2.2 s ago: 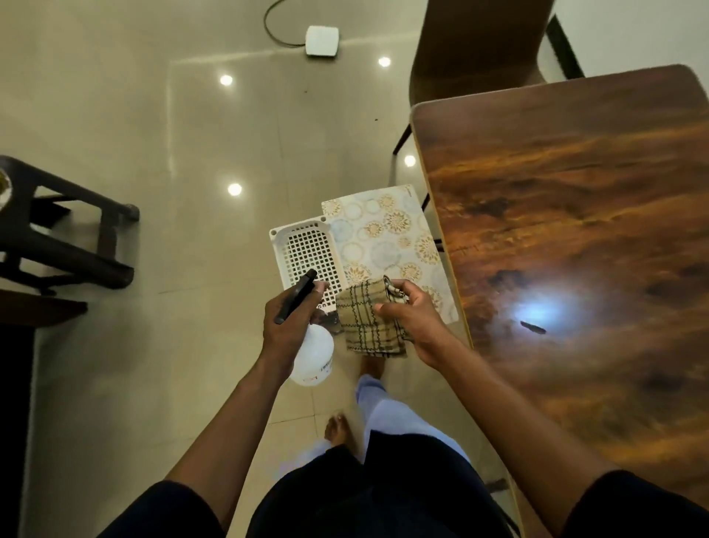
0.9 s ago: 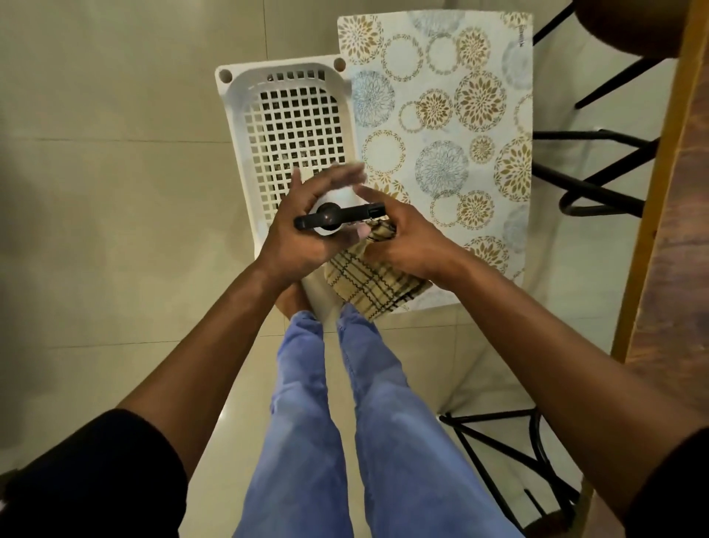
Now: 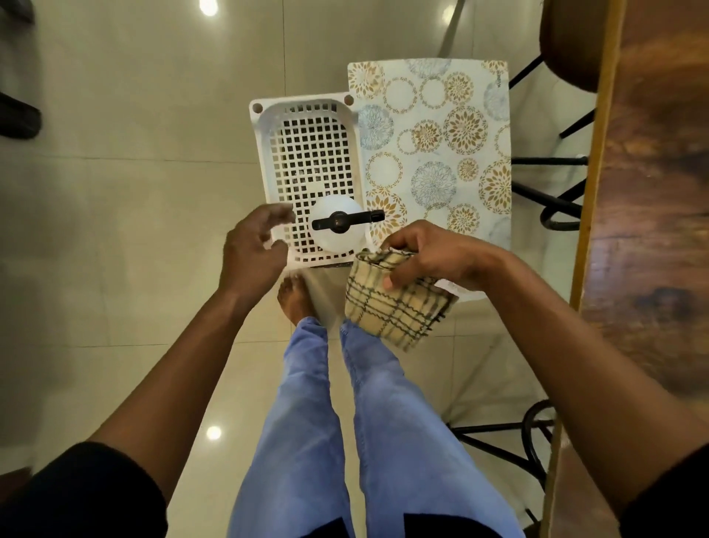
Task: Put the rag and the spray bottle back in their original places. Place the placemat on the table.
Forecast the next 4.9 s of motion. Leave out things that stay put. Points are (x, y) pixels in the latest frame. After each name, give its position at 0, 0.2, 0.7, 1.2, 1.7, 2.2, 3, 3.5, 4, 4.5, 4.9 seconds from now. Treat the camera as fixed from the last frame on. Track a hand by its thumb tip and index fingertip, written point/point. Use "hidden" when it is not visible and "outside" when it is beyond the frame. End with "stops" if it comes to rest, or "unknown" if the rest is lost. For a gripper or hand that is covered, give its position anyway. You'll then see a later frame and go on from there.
beige plaid rag: (393, 300) (387, 274) (281, 148) (304, 116) (318, 153) (317, 152) (315, 141) stops
white floral placemat: (434, 161) (434, 161) (434, 161) (434, 161) (434, 161) (434, 161) (434, 161) (434, 161) (433, 200) (435, 201) (453, 208)
left hand: (273, 251)/(288, 207) (268, 220)/(282, 221) (246, 92)/(294, 124) (288, 134)/(291, 112) (300, 148)/(280, 134) (293, 146)/(283, 127) (376, 152)/(405, 145) (369, 311)/(378, 319) (379, 268)/(375, 271) (376, 270)/(381, 272) (392, 271)/(386, 278)
right hand: (391, 287)/(380, 275) (392, 250)/(372, 231) (332, 168)/(278, 140) (328, 119)/(325, 107) (328, 161)/(331, 135) (330, 139)/(344, 135) (422, 205)/(422, 194) (431, 309)/(439, 304) (426, 295)/(425, 295) (427, 299)/(430, 295) (435, 305)/(440, 300)

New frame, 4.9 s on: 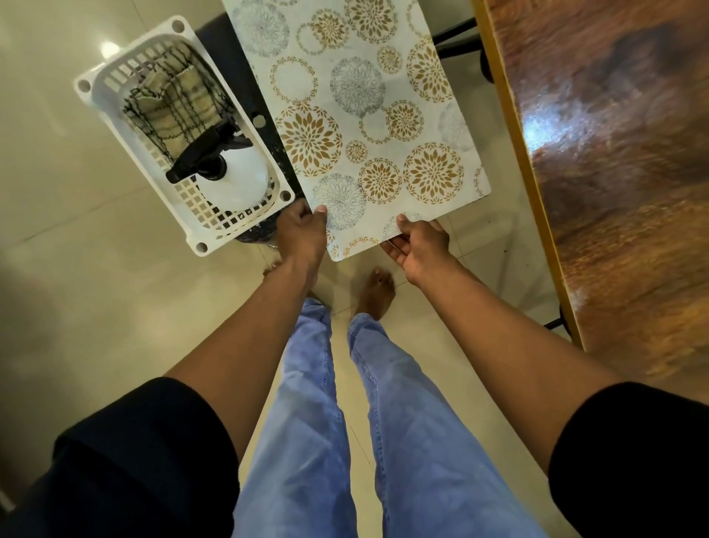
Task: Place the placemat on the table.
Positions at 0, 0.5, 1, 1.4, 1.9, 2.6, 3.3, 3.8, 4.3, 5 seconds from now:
white floral placemat: (357, 98) (359, 77) outside outside hidden outside outside outside outside outside
left hand: (325, 204)/(325, 215) (325, 183)/(329, 162) (138, 191)/(189, 190) unknown
right hand: (395, 222)/(401, 215) (404, 222)/(409, 210) (387, 235)/(385, 217) (387, 257)/(386, 168) unknown

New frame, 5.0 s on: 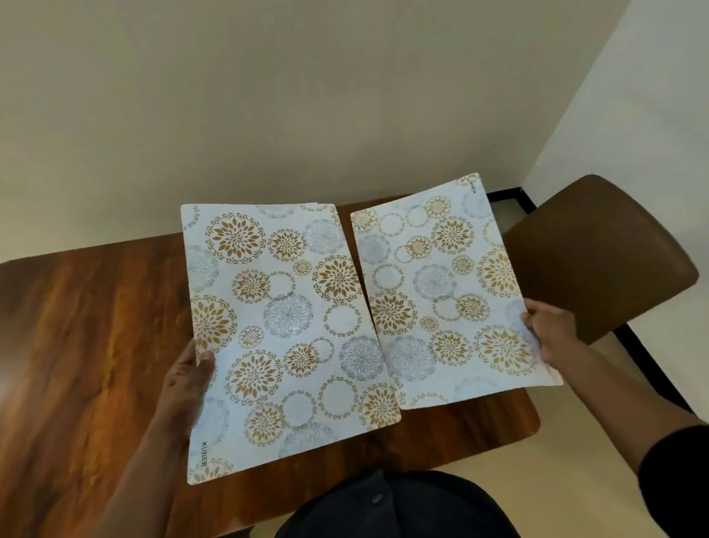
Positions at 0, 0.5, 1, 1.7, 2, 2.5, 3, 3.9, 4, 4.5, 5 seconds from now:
white floral placemat: (443, 294) (431, 312) (430, 315) (429, 313) (429, 313) (429, 312) (435, 312) (436, 310) (436, 310) (436, 311) (440, 306)
white floral placemat: (282, 333) (302, 344) (319, 355) (338, 351) (339, 352) (342, 352) (343, 354) (346, 355) stops
right hand: (525, 317)/(523, 303) (508, 325)/(503, 313) (490, 329)/(487, 318) (485, 332)/(483, 315) (484, 332)/(484, 315) (483, 334)/(482, 316) (489, 333)/(484, 323) (488, 331)/(485, 322) (488, 331)/(485, 322) (490, 330)/(487, 324) (462, 362)/(468, 336)

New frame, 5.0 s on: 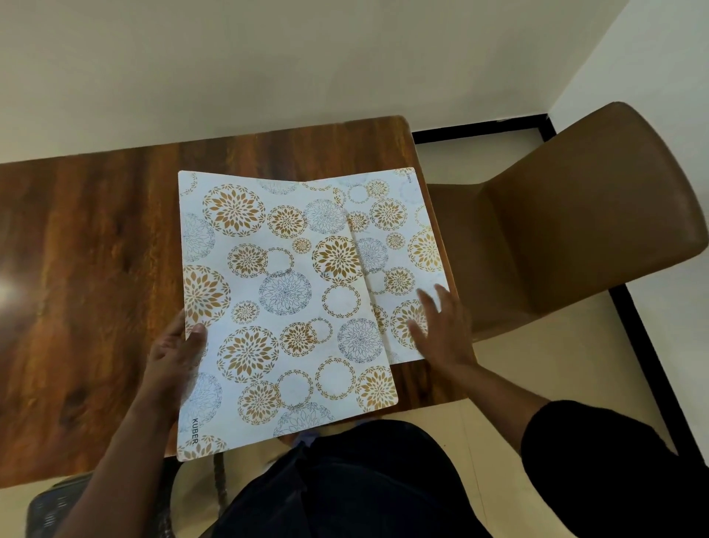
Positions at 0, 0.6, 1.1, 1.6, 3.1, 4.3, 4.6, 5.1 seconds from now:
white floral placemat: (397, 257) (399, 260) (398, 259) (399, 258) (388, 243) stops
white floral placemat: (281, 308) (285, 310) (284, 311) (283, 310) (268, 312) (37, 285) outside outside
left hand: (203, 331)/(209, 309) (206, 332)/(215, 310) (204, 330)/(212, 307) (205, 329)/(212, 308) (188, 348)/(196, 326) outside outside outside
right hand: (411, 320)/(423, 293) (394, 372)/(405, 317) (393, 371)/(405, 316) (392, 371)/(404, 315) (372, 295)/(362, 306) (147, 301)/(137, 282) (80, 315)/(60, 298) (26, 307)/(11, 290)

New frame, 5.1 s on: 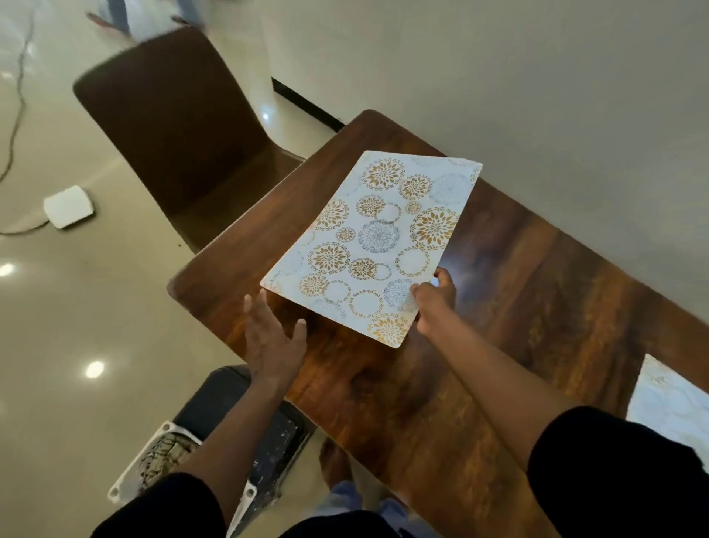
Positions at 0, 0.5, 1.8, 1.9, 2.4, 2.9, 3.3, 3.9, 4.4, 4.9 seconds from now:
white floral placemat: (377, 241) (345, 233) (333, 229) stops
left hand: (304, 319)/(260, 291) (329, 329)/(285, 275) (325, 335)/(289, 279) (325, 335)/(290, 279) (320, 353)/(292, 283) stops
right hand: (419, 291)/(422, 271) (376, 283)/(389, 274) (387, 282)/(392, 236) stops

